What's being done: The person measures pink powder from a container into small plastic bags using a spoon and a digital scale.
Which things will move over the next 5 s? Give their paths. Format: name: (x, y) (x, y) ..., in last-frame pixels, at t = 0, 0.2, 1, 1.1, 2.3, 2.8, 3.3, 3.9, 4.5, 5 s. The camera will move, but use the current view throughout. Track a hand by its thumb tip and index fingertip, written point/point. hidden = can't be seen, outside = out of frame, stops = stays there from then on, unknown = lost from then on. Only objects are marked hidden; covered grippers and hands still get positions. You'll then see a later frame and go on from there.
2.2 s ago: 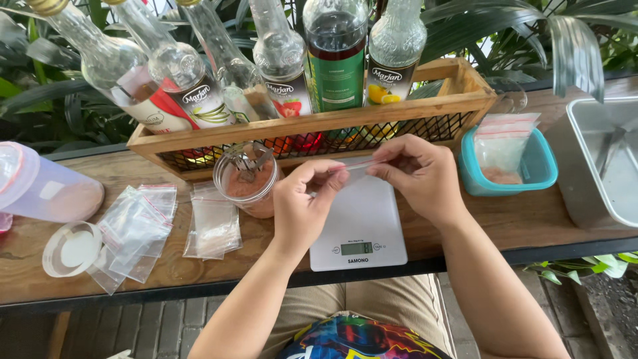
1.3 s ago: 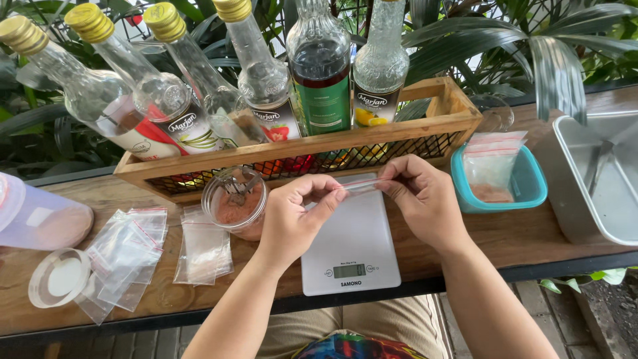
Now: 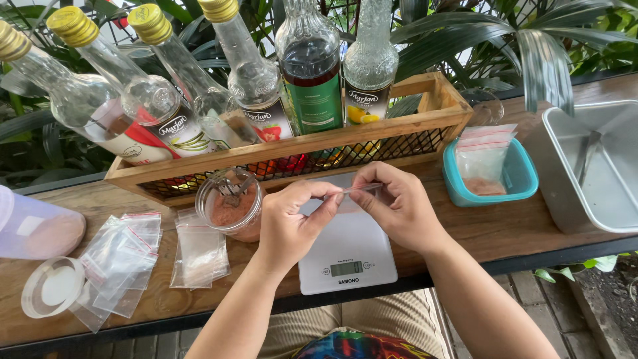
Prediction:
small zip bag of pink powder: (349, 198) (347, 196) (432, 194) (475, 179) (510, 171) (476, 172) stops
small clear zip bag: (202, 249) (202, 249) (202, 249) (202, 249) (202, 249) (202, 249) (202, 249) (196, 247) (164, 285) (155, 286)
left hand: (339, 193)/(341, 194) (336, 192)/(338, 193) (423, 182)/(424, 184) (468, 168)/(467, 170) (521, 157)/(535, 149) (303, 235)/(259, 184) (203, 248)/(284, 195) (203, 253)/(167, 241) (170, 285)/(169, 279) (172, 268)/(169, 271)
right hand: (352, 190)/(353, 191) (358, 188)/(362, 185) (447, 167)/(459, 171) (485, 152)/(497, 155) (512, 154)/(532, 134) (362, 219)/(371, 187) (283, 303)/(264, 252) (280, 261)/(289, 246) (172, 283)/(166, 252) (155, 272)/(149, 272)

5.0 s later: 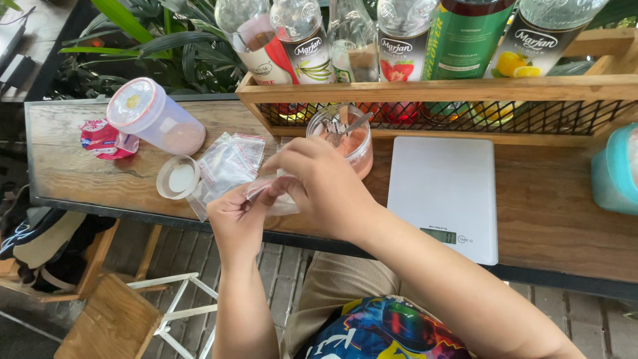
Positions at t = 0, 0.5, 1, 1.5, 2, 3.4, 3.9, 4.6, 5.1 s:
small clear zip bag: (267, 191) (271, 199) (299, 228) (348, 203) (337, 200) (344, 208) (350, 202) (307, 193) (312, 190)
small metal spoon: (351, 127) (351, 127) (351, 127) (351, 127) (351, 127) (351, 127) (351, 127) (340, 129) (335, 135)
left hand: (279, 183)/(276, 185) (279, 187)/(279, 204) (276, 205)/(308, 181) (365, 207)/(365, 162) (359, 211)/(358, 166) (349, 216)/(364, 186) (349, 214)/(368, 181) (275, 190)/(326, 165) (285, 189)/(330, 163)
right hand: (273, 178)/(268, 177) (280, 200)/(284, 197) (287, 201)/(291, 207) (368, 207)/(373, 201) (363, 208)/(368, 210) (365, 221)/(365, 217) (375, 219)/(366, 176) (359, 117)/(360, 113) (334, 133)/(345, 134)

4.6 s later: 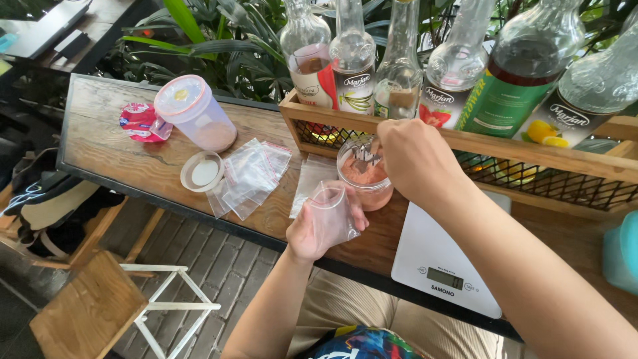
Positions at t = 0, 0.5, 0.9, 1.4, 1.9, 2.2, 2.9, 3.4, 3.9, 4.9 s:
small clear zip bag: (331, 213) (335, 212) (336, 212) (337, 215) (335, 215) (335, 215) (335, 206) (348, 205) (353, 206) (322, 215)
small metal spoon: (371, 160) (366, 165) (363, 169) (394, 157) (405, 161) (405, 160) (399, 150) (398, 141) (383, 152) (365, 156)
left hand: (302, 205)/(352, 191) (312, 206)/(357, 189) (314, 205)/(359, 190) (313, 212)/(357, 193) (311, 215)/(355, 195) (309, 215)/(356, 193) (310, 198)/(360, 181) (322, 185)/(380, 188) (326, 179)/(383, 183) (293, 203)/(346, 195)
right hand: (391, 152)/(393, 148) (367, 162)/(377, 165) (362, 157)/(362, 158) (411, 148)/(401, 146) (423, 153)/(414, 153) (424, 153)/(415, 153) (429, 135)/(416, 136) (431, 112)/(419, 121) (398, 128)/(390, 140) (372, 157)/(383, 163)

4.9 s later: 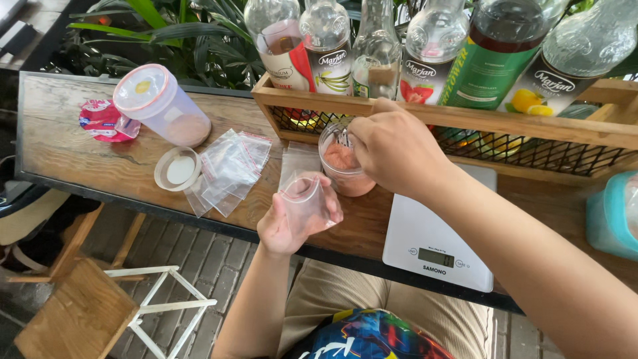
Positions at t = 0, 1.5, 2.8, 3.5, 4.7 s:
small clear zip bag: (305, 204) (330, 198) (464, 143) (466, 188) (461, 190)
small metal spoon: (346, 139) (372, 127) (368, 153) stops
left hand: (274, 195)/(329, 181) (304, 184)/(360, 173) (456, 193)/(459, 137) (453, 197)/(451, 177) (441, 211)/(442, 165)
right hand: (353, 139)/(365, 144) (390, 94)/(381, 111) (443, 179)/(451, 168) (473, 207)/(477, 201) (536, 196)/(536, 218)

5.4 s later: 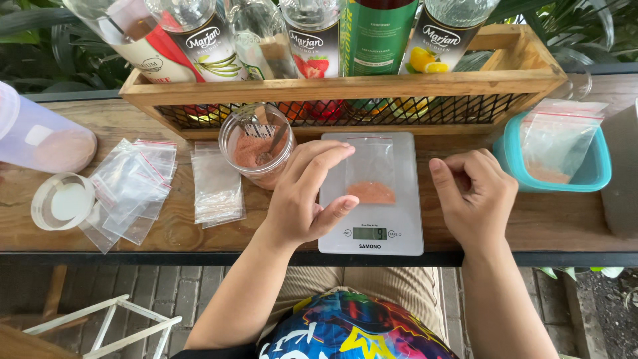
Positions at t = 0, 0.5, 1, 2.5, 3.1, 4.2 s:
small clear zip bag: (370, 172) (369, 175) (370, 177) (422, 132) (415, 134) (406, 139)
left hand: (357, 199)/(352, 151) (359, 196)/(354, 150) (368, 186)/(348, 134) (390, 120)/(386, 114) (383, 126)/(382, 122) (373, 130)/(373, 133)
right hand: (436, 159)/(442, 172) (380, 157)/(378, 137) (385, 154)/(386, 150) (430, 110)/(437, 107) (422, 121)/(423, 119) (417, 130)/(419, 129)

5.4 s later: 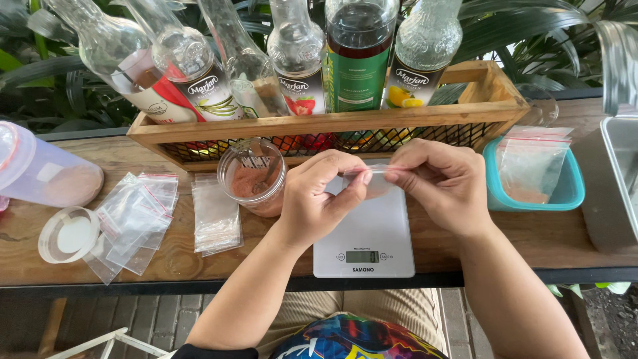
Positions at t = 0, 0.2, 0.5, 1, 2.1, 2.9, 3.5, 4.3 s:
small clear zip bag: (376, 182) (388, 181) (505, 190) (578, 178) (539, 177) (556, 193) (556, 193) hidden
left hand: (369, 169)/(369, 174) (379, 170)/(381, 174) (508, 182)/(504, 188) (590, 161)/(578, 168) (532, 205)/(539, 177) (317, 242)/(313, 228) (281, 244)/(295, 205) (196, 219)/(184, 211)
right hand: (383, 170)/(387, 176) (400, 169)/(407, 176) (520, 173)/(526, 182) (602, 157)/(611, 161) (479, 221)/(521, 205) (467, 226)/(494, 219) (451, 219)/(436, 221) (254, 254)/(249, 216)

